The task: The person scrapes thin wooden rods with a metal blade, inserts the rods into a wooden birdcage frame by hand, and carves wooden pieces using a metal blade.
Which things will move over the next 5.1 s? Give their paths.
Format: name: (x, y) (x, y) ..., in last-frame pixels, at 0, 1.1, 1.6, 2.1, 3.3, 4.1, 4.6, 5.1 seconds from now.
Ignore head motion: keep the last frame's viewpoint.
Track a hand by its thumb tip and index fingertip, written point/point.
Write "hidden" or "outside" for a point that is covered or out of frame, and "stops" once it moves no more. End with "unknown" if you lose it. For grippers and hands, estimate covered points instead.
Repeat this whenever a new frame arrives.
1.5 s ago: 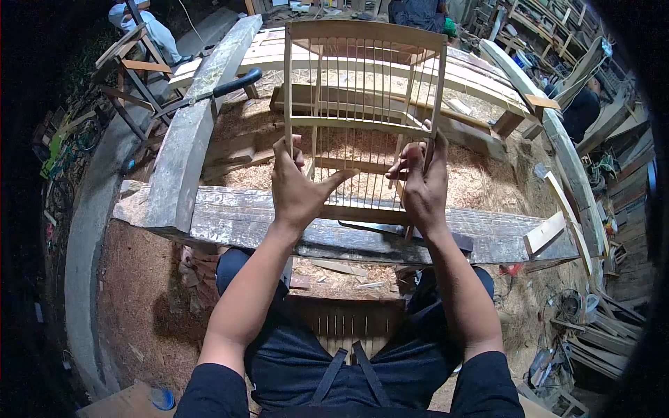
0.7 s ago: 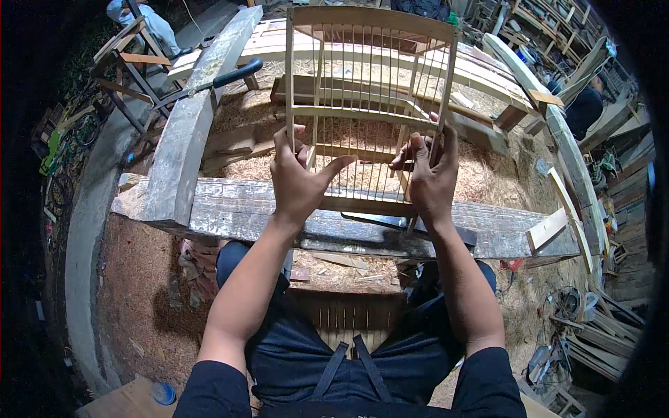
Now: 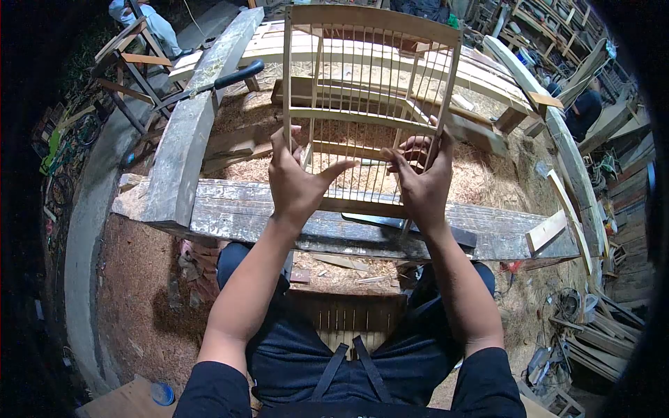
wooden birdcage frame: (367, 115) (368, 116) (369, 115) (353, 107) (315, 21) (336, 2) stops
left hand: (353, 159)/(300, 132) (354, 162)/(301, 132) (351, 162)/(299, 131) (273, 136)/(287, 133) (257, 58)/(267, 50) outside (303, 78)/(302, 75) (243, 111)/(243, 105)
right hand: (387, 152)/(430, 118) (382, 155)/(434, 119) (387, 151)/(433, 120) (431, 133)/(434, 102) (379, 38)/(380, 36) (369, 6)/(371, 6) (413, 100)/(415, 93) (391, 123)/(390, 107)

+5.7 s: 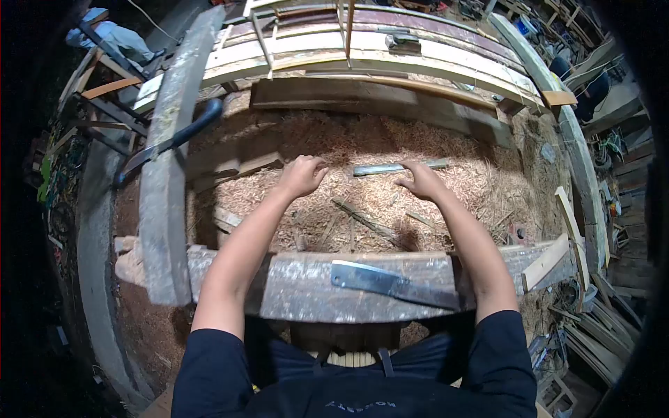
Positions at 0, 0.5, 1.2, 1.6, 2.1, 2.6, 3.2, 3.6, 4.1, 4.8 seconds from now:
split bamboo piece: (398, 167) (395, 165) (388, 150) (328, 196) (252, 249) (242, 343) (127, 339) (95, 314) (86, 314) (174, 411)
black-handled machete: (163, 145) (163, 145) (163, 145) (163, 145) (163, 145) (163, 145) (163, 145) (165, 145) (183, 139) (178, 343)
left hand: (325, 170)/(322, 162) (340, 176)/(336, 170) (356, 148)/(356, 131) (285, 165)/(282, 141) (105, 238)/(106, 204) (77, 361)/(68, 309) (57, 312)/(51, 294) (54, 294)/(45, 278) (54, 295)/(41, 277) unknown
right hand: (395, 181)/(400, 160) (385, 171)/(380, 166) (392, 153)/(386, 139) (336, 190)/(325, 171) (290, 244)/(267, 219) (263, 319)/(239, 309) (213, 219)/(216, 213) (193, 150)/(179, 125) (200, 153)/(201, 146) outside

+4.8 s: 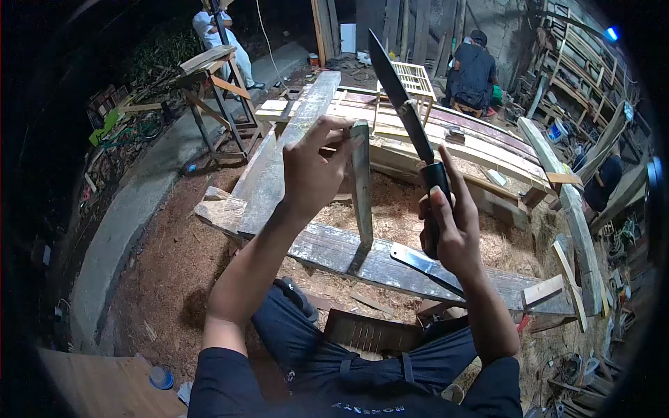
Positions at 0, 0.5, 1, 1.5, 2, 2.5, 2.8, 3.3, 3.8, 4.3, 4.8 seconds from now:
split bamboo piece: (361, 183) (375, 189) (377, 195) (383, 162) (380, 142) (386, 144) (389, 142) (388, 150) (388, 142) stops
black-handled machete: (416, 136) (409, 128) (405, 141) (408, 131) (382, 117) (397, 113) (395, 122) (397, 118) (400, 116) (404, 92) (394, 115)
left hand: (355, 141)/(350, 123) (373, 139)/(367, 121) (374, 140)/(370, 126) (380, 130)/(380, 119) (364, 136)/(367, 126) (374, 136)/(372, 130) (377, 134)/(377, 131) (376, 136)/(379, 137) (379, 127)/(378, 131) (380, 127)/(381, 129) (378, 131)/(376, 133)
right hand: (436, 192)/(439, 152) (437, 212)/(437, 162) (434, 215)/(434, 169) (425, 193)/(432, 149) (409, 165)/(409, 137) (423, 155)/(423, 127) (423, 167)/(420, 147) (424, 163)/(421, 139) (424, 164)/(423, 136) (423, 138)/(426, 112) (410, 156)/(417, 132)

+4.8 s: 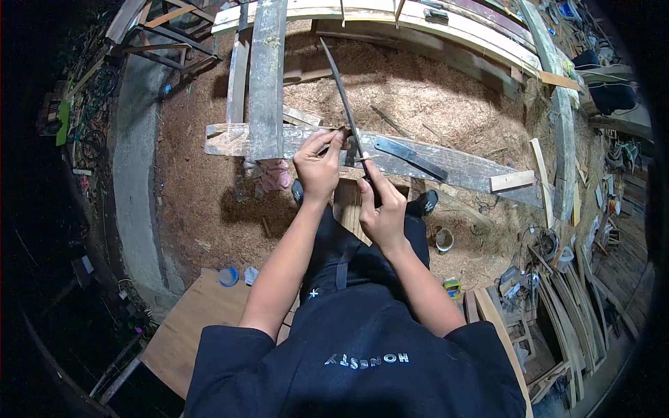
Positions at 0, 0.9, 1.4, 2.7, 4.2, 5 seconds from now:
split bamboo piece: (350, 144) (351, 146) (350, 149) (366, 151) (346, 139) (343, 139)
black-handled machete: (352, 123) (365, 123) (353, 129) (365, 150) (345, 145) (352, 140)
left hand: (341, 135)/(340, 133) (343, 135)/(347, 134) (341, 140)/(341, 137) (409, 57)/(433, 24) (367, 76)/(378, 55) (361, 78)/(370, 62)
right hand: (361, 182)/(367, 158) (370, 189)/(376, 164) (364, 185)/(367, 160) (375, 192)/(379, 167) (358, 179)/(365, 165) (363, 167)/(369, 157)

